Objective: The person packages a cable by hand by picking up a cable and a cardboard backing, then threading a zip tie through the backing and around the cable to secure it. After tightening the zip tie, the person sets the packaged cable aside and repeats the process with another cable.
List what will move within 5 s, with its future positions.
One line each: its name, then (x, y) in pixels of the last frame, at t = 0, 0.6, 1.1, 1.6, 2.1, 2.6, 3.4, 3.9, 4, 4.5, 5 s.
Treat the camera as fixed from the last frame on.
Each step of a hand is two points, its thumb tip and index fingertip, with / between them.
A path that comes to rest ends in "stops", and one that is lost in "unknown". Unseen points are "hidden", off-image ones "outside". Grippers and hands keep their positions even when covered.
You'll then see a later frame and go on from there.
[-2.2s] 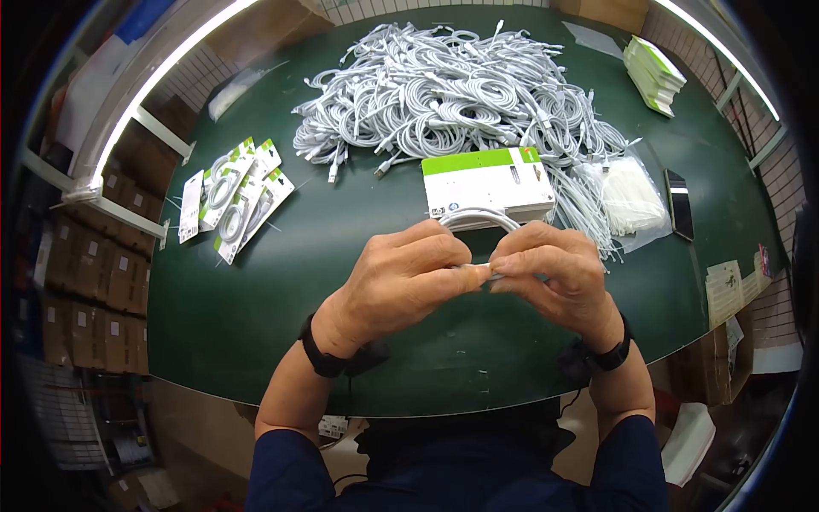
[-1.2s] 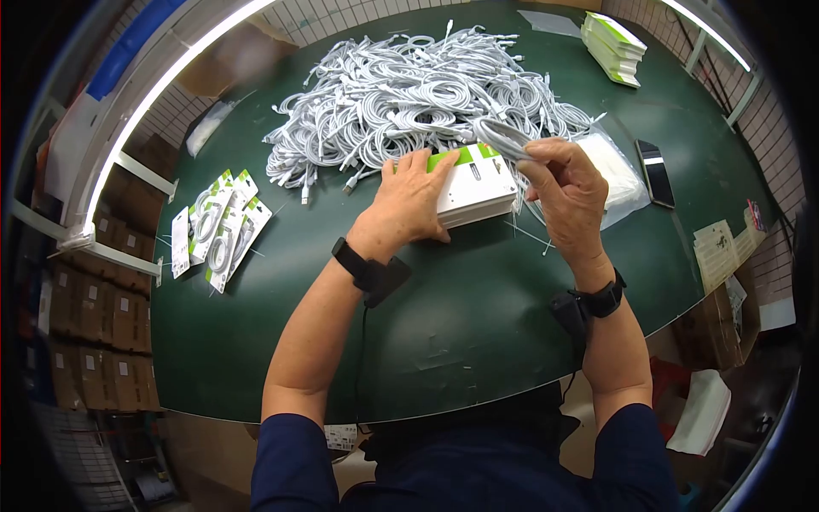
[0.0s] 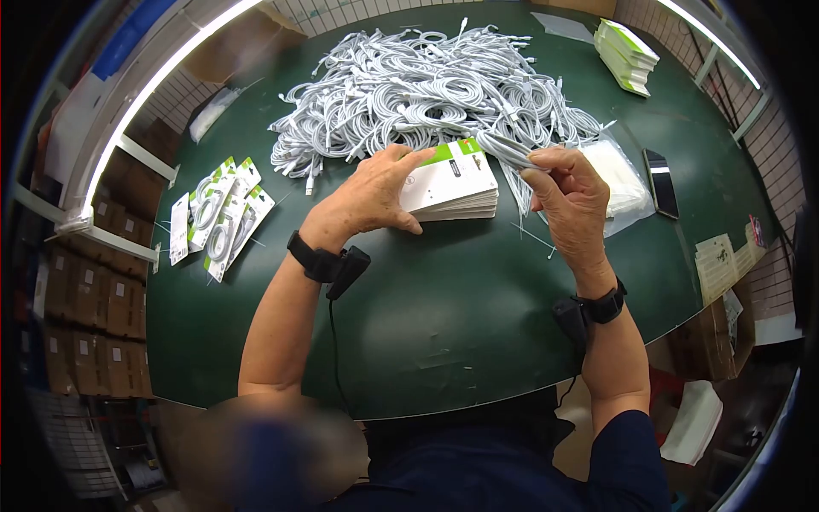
coiled white USB cable: (509, 151) (501, 155) (482, 186) (439, 229) (442, 241) (434, 249) (416, 268) (413, 287) stops
green and white backing card: (442, 177) (425, 142) (409, 254) (438, 269) (419, 290) (425, 272) (409, 274) (410, 297) (410, 299) (407, 293) (413, 288)
left hand: (412, 231)/(434, 154) (402, 170)/(416, 136) (363, 267)/(371, 259) (423, 282)/(417, 276) (399, 297)/(435, 301) (413, 301)/(427, 289) (402, 303)/(422, 285) (412, 288)/(421, 284) (410, 289)/(418, 282) (405, 288)/(410, 270) (408, 285)/(410, 273)
right hand: (524, 175)/(531, 159) (518, 182)/(525, 165) (505, 216)/(516, 196) (446, 258)/(447, 245) (454, 276)/(454, 267) (459, 283)/(458, 271) (441, 306)/(427, 286) (428, 326)/(423, 304) stops

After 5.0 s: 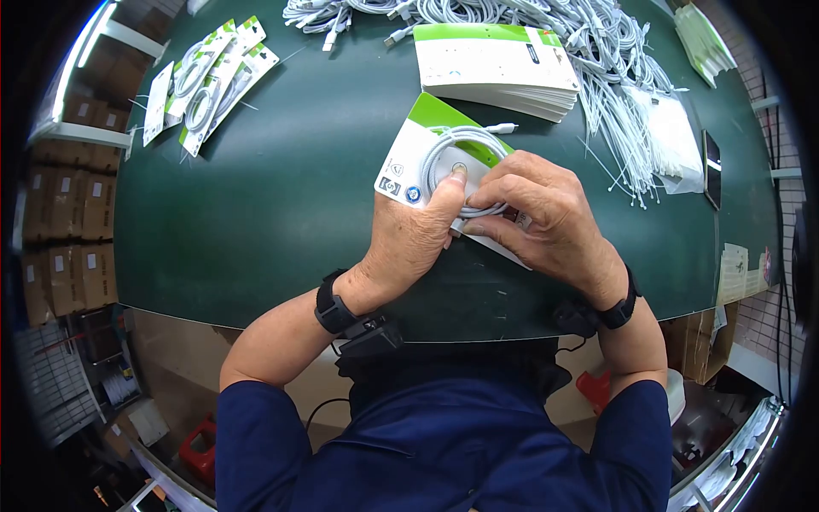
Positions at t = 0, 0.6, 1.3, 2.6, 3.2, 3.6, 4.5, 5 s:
coiled white USB cable: (468, 170) (470, 172) (467, 165) (452, 147) (454, 149) (442, 149) (454, 158) (466, 155)
green and white backing card: (463, 178) (463, 179) (460, 167) (452, 152) (454, 151) (457, 151) (467, 159) (481, 159)
left hand: (462, 172)/(462, 158) (459, 168)/(464, 160) (458, 168)/(458, 150) (442, 149)/(449, 143) (437, 154)/(439, 134) (434, 152)/(420, 126) (444, 159)/(428, 132) (458, 159)/(445, 125)

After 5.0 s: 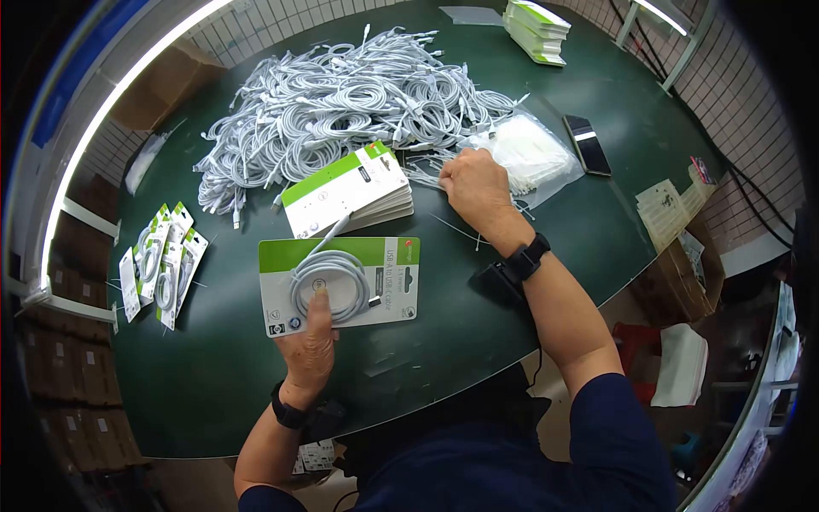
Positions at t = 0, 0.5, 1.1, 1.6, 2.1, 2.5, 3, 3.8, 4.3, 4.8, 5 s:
coiled white USB cable: (329, 287) (347, 298) hidden hidden hidden hidden hidden (314, 242) stops
green and white backing card: (340, 284) (339, 292) (387, 326) (401, 354) (404, 364) (400, 363) (397, 352) (314, 235) (310, 240) stops
white zip tie: hidden hidden (385, 196) (400, 260) (400, 312) (387, 329) (364, 312) (330, 286) (333, 289) (333, 306) (333, 304)
left hand: (322, 293)/(309, 272) (333, 310)/(320, 288) (371, 334)/(374, 315) (381, 362)/(387, 340) (387, 369)/(392, 349) (387, 360)/(388, 342) (381, 351)/(384, 327) (307, 248)/(311, 246) (306, 253)/(301, 245) stops
right hand: (446, 180)/(448, 179) (458, 160)/(460, 160) (399, 210)/(403, 217) (382, 286)/(381, 277) (389, 329)/(379, 322) (381, 332)/(376, 329) (374, 297)/(360, 284) (355, 294)/(332, 287) (361, 287)/(336, 285) (356, 327)/(338, 320) (353, 322)/(336, 317)

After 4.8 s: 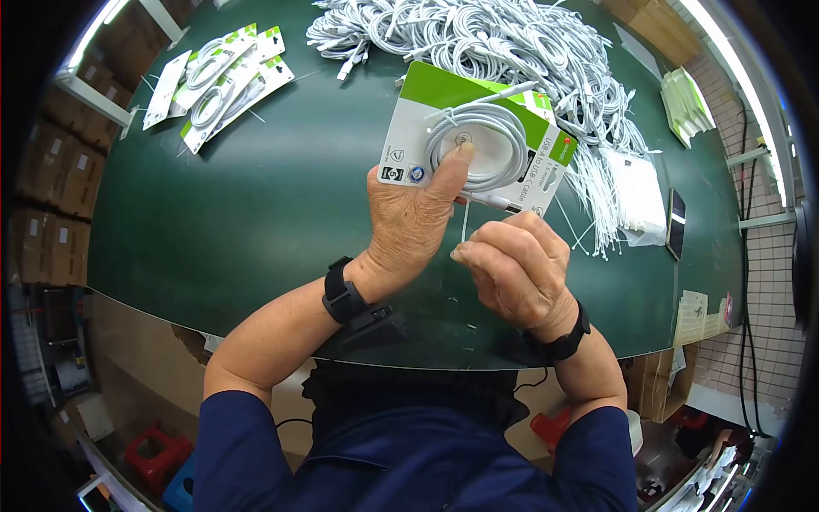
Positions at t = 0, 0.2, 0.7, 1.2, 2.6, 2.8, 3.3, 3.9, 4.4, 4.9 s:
coiled white USB cable: (477, 147) (479, 151) (479, 156) (484, 169) (493, 160) (487, 155) (488, 158) (482, 158) stops
green and white backing card: (476, 141) (478, 144) (477, 149) (480, 160) (493, 151) (489, 146) (491, 151) (487, 152) stops
white zip tie: (465, 225) (461, 222) (476, 242) (481, 232) (482, 249) (477, 257) (476, 263) (459, 252) (460, 250) (466, 246)
left hand: (469, 151)/(462, 145) (470, 157)/(463, 143) (470, 158)/(466, 149) (481, 179)/(478, 173) (480, 166)/(475, 156) (476, 163)/(473, 158) (475, 166)/(472, 160) (470, 162)/(466, 153) (465, 163)/(464, 154) (467, 172)/(460, 146)
right hand: (470, 262)/(468, 245) (465, 253)/(463, 240) (480, 229)/(476, 214) (479, 216)/(485, 215) (479, 235)/(483, 221) (474, 250)/(476, 236) (469, 260)/(472, 245) (468, 248)/(473, 237) (465, 246)/(473, 236) (469, 238)/(476, 228)

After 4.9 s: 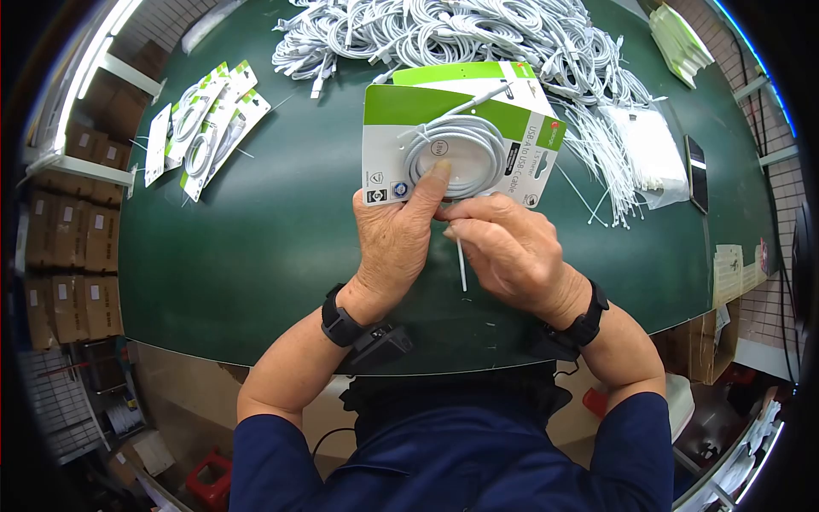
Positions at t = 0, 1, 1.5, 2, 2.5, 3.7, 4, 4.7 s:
coiled white USB cable: (456, 156) (466, 165) (466, 162) (465, 163) (465, 162) (472, 164) (476, 169) (503, 202)
green and white backing card: (461, 148) (467, 155) (463, 151) (460, 147) (459, 148) (468, 149) (477, 159) (504, 186)
white zip tie: (459, 248) (467, 204) (473, 220) (479, 225) (477, 228) (468, 223) (470, 230) (485, 256)
left hand: (446, 169)/(434, 142) (459, 173)/(458, 171) (456, 173)/(455, 167) (456, 173)/(457, 164) (457, 174)/(458, 165) (463, 176)/(465, 171) (467, 181)/(465, 168) (487, 210)/(487, 188)
right hand: (463, 237)/(465, 227) (496, 200)/(476, 178) (494, 215)/(484, 206) (491, 218)/(491, 213) (489, 214)/(488, 211) (487, 202)/(484, 194) (612, 120)/(610, 107) (514, 193)/(499, 193)

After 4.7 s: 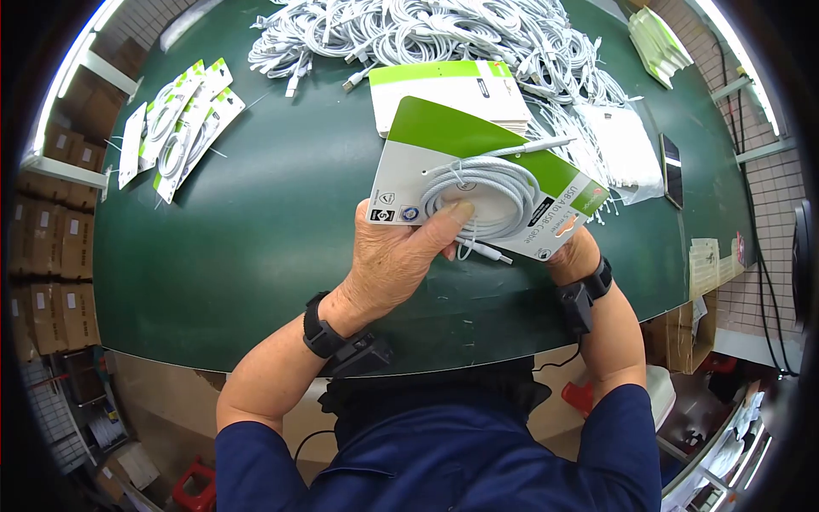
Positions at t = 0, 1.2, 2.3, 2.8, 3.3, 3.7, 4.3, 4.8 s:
coiled white USB cable: (480, 198) (477, 200) (473, 224) (473, 224) (480, 230) (487, 222) (469, 193) (471, 175)
green and white backing card: (481, 183) (479, 185) (488, 210) (482, 214) (484, 212) (486, 203) (468, 176) (477, 165)
left hand: (464, 207)/(464, 185) (461, 207)/(470, 191) (466, 222)/(472, 209) (465, 227)/(470, 212) (472, 247)/(469, 221) (475, 247)/(475, 220) (450, 192)/(455, 189) (448, 191)/(455, 196)
right hand: (491, 190)/(475, 191) (489, 199)/(475, 196) (481, 181)/(478, 186) (468, 183)/(464, 176) (467, 176)/(473, 181) (467, 196)/(471, 173) (482, 170)/(472, 172) (520, 178)/(495, 161)

